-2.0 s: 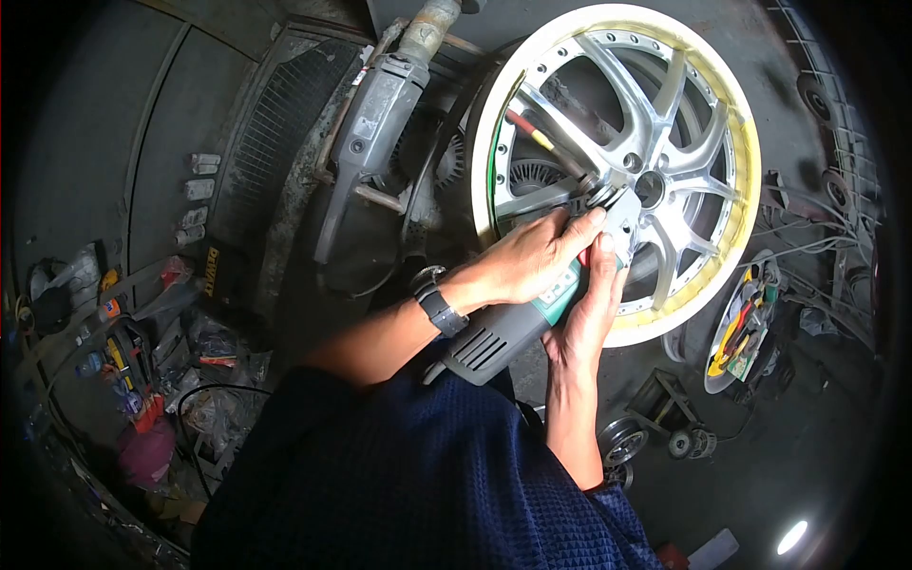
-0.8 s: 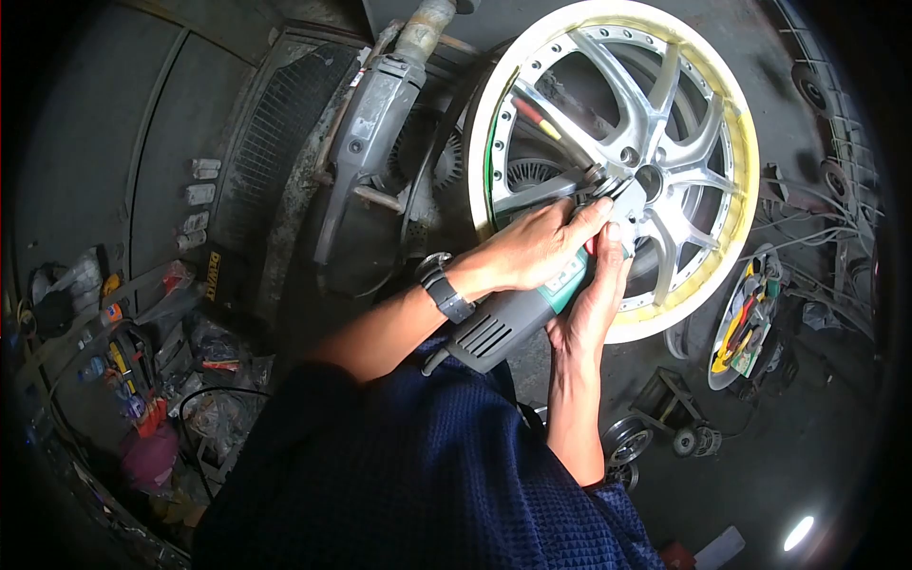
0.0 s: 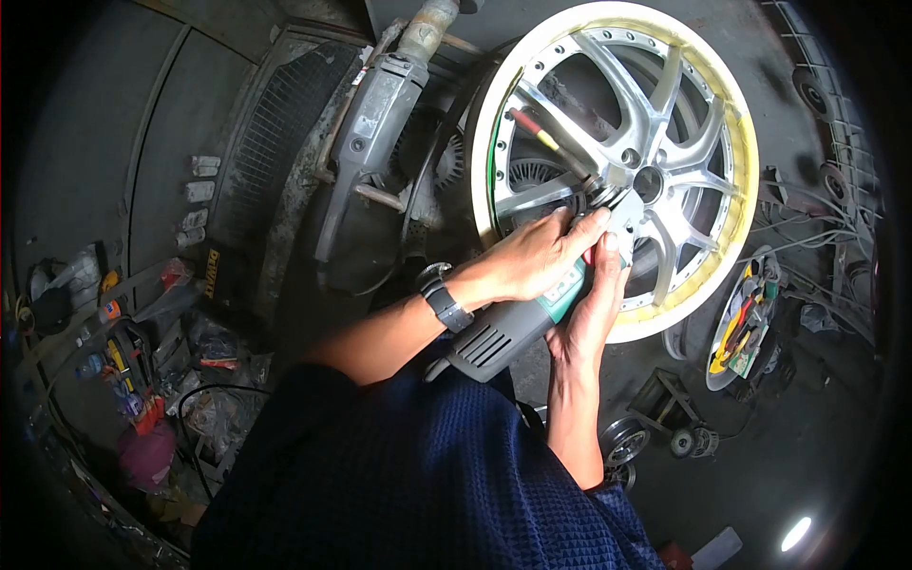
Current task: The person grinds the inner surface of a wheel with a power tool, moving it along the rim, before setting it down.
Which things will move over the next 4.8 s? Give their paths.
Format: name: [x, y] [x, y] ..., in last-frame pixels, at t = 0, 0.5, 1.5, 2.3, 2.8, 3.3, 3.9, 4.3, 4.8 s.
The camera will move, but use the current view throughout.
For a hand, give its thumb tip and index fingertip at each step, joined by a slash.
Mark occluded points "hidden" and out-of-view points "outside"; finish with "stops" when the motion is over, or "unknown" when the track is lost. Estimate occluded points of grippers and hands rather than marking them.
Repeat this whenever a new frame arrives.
green and black angle grinder with sanding bit: [561, 292] [565, 304] [604, 309] [609, 293] [605, 280] [606, 284] [588, 271] [578, 275] [594, 295]
left hand: [597, 211]/[590, 227] [599, 227]/[585, 244] [626, 229]/[603, 240] [621, 213]/[606, 236] [620, 195]/[605, 223] [614, 201]/[602, 224] [614, 189]/[607, 216] [608, 195]/[599, 225] [610, 217]/[603, 234]
right hand: [612, 236]/[607, 220] [610, 249]/[606, 231] [643, 252]/[639, 227] [642, 232]/[638, 214] [644, 216]/[624, 205] [635, 221]/[634, 201] [628, 211]/[620, 192] [620, 219]/[615, 198] [626, 234]/[634, 211]

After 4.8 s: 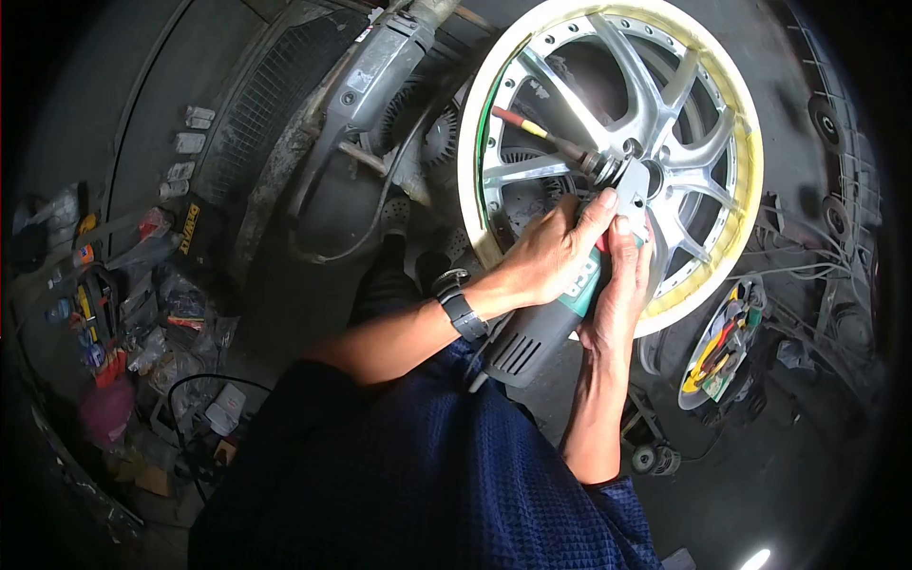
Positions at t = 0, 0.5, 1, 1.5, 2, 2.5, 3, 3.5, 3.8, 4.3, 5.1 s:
green and black angle grinder with sanding bit: [579, 282] [611, 285] [625, 265] [647, 258] [664, 244] [665, 240] [659, 241] [651, 240] [652, 245] stops
left hand: [607, 197]/[595, 220] [612, 194]/[617, 220] [627, 170]/[617, 191] [616, 168]/[627, 179] [629, 163]/[637, 181] [631, 162]/[631, 170] [619, 160]/[626, 171] [618, 156]/[621, 164] [616, 166]/[622, 174] [622, 169]/[630, 184] [633, 165]/[632, 180]
right hand: [621, 219]/[631, 202] [640, 212]/[646, 187] [650, 187]/[653, 166] [649, 179]/[646, 150] [660, 168]/[654, 138] [657, 167]/[651, 135] [652, 167]/[647, 136] [649, 166]/[644, 139] [647, 172]/[643, 141] [653, 174]/[650, 144] [660, 174]/[657, 145]

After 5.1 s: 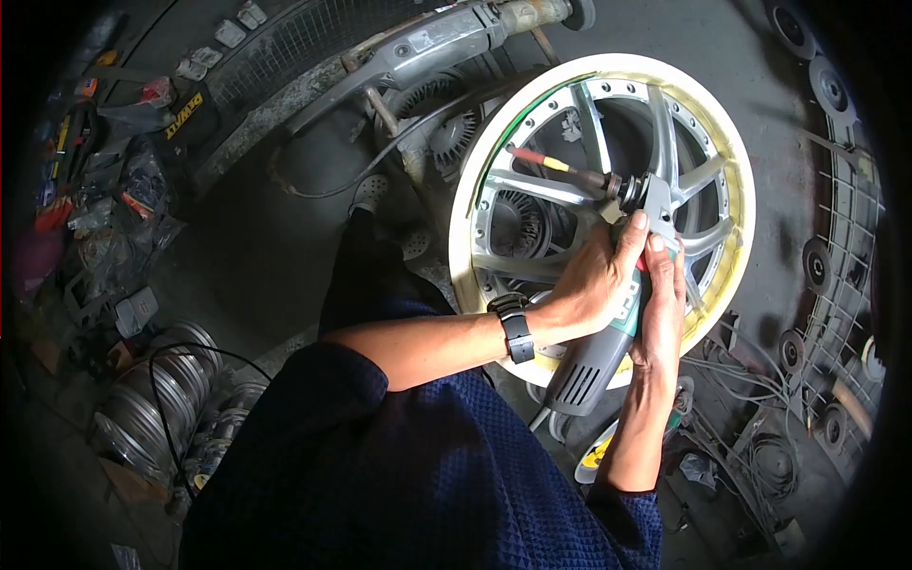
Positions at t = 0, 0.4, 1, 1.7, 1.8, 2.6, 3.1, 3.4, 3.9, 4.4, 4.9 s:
left hand: [637, 216]/[624, 236] [637, 219]/[622, 235] [633, 227]/[619, 246] [631, 223]/[613, 242] [630, 225]/[613, 245] [626, 225]/[616, 252] [624, 225]/[614, 240] [624, 224]/[612, 246] [617, 219]/[613, 245] [621, 218]/[614, 245] [629, 224]/[617, 248]

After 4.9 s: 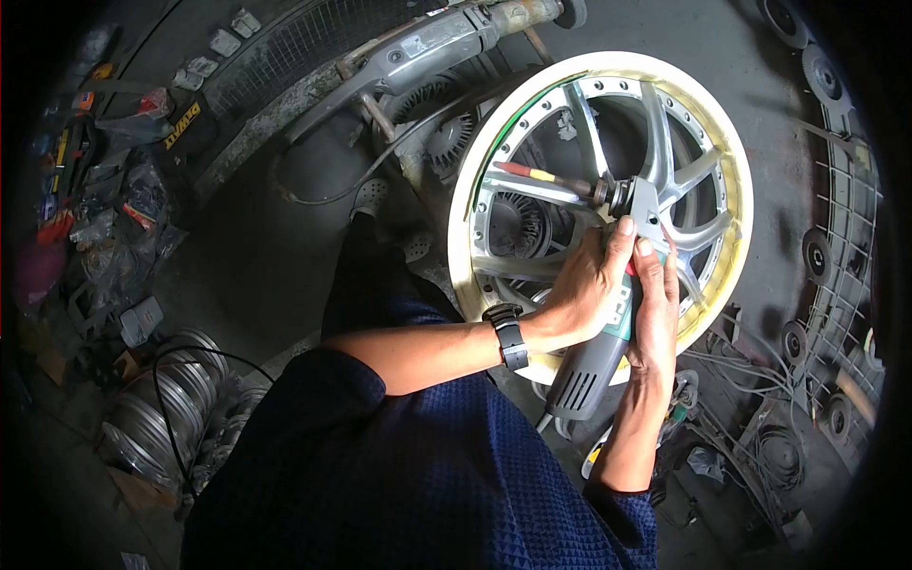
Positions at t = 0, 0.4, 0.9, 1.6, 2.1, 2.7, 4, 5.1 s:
green and black angle grinder with sanding bit: [618, 308] [614, 308] [608, 304] [605, 294] [601, 293] [599, 305] stops
left hand: [626, 222]/[615, 246] [623, 220]/[612, 247] [620, 220]/[607, 230] [631, 211]/[610, 221] [630, 208]/[620, 226] [635, 222]/[614, 245] [627, 223]/[610, 246] [626, 227]/[609, 256]
right hand: [647, 239]/[652, 219] [643, 240]/[649, 222] [637, 239]/[643, 221] [645, 231]/[641, 220] [646, 232]/[642, 218] [648, 244]/[653, 234] [644, 252]/[647, 240] [642, 252]/[636, 238]

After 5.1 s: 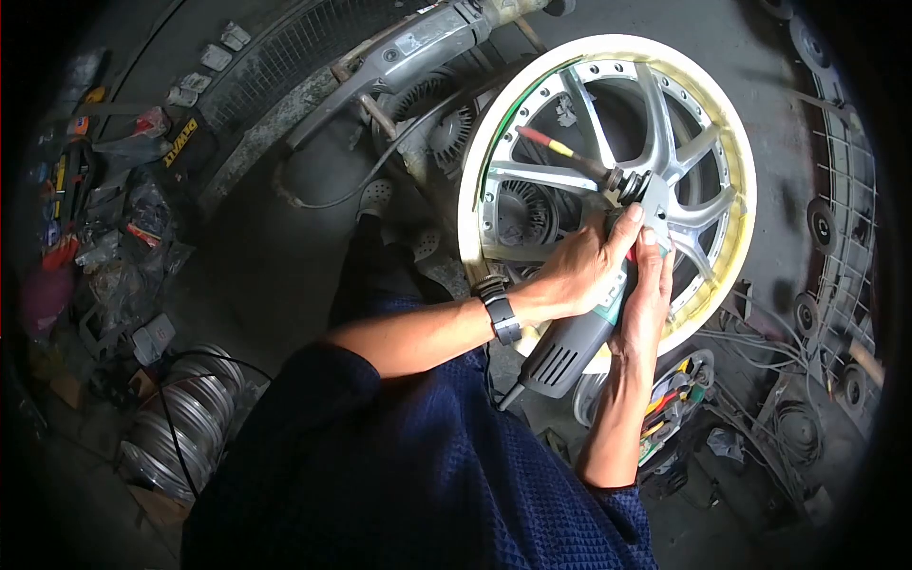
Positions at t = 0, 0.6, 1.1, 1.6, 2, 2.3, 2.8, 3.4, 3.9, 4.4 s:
left hand: [632, 206]/[617, 237] [634, 205]/[610, 218] [634, 211]/[611, 219] [630, 200]/[615, 232] [635, 203]/[615, 222] [628, 200]/[615, 228] [636, 201]/[612, 223] [628, 207]/[611, 233] stops

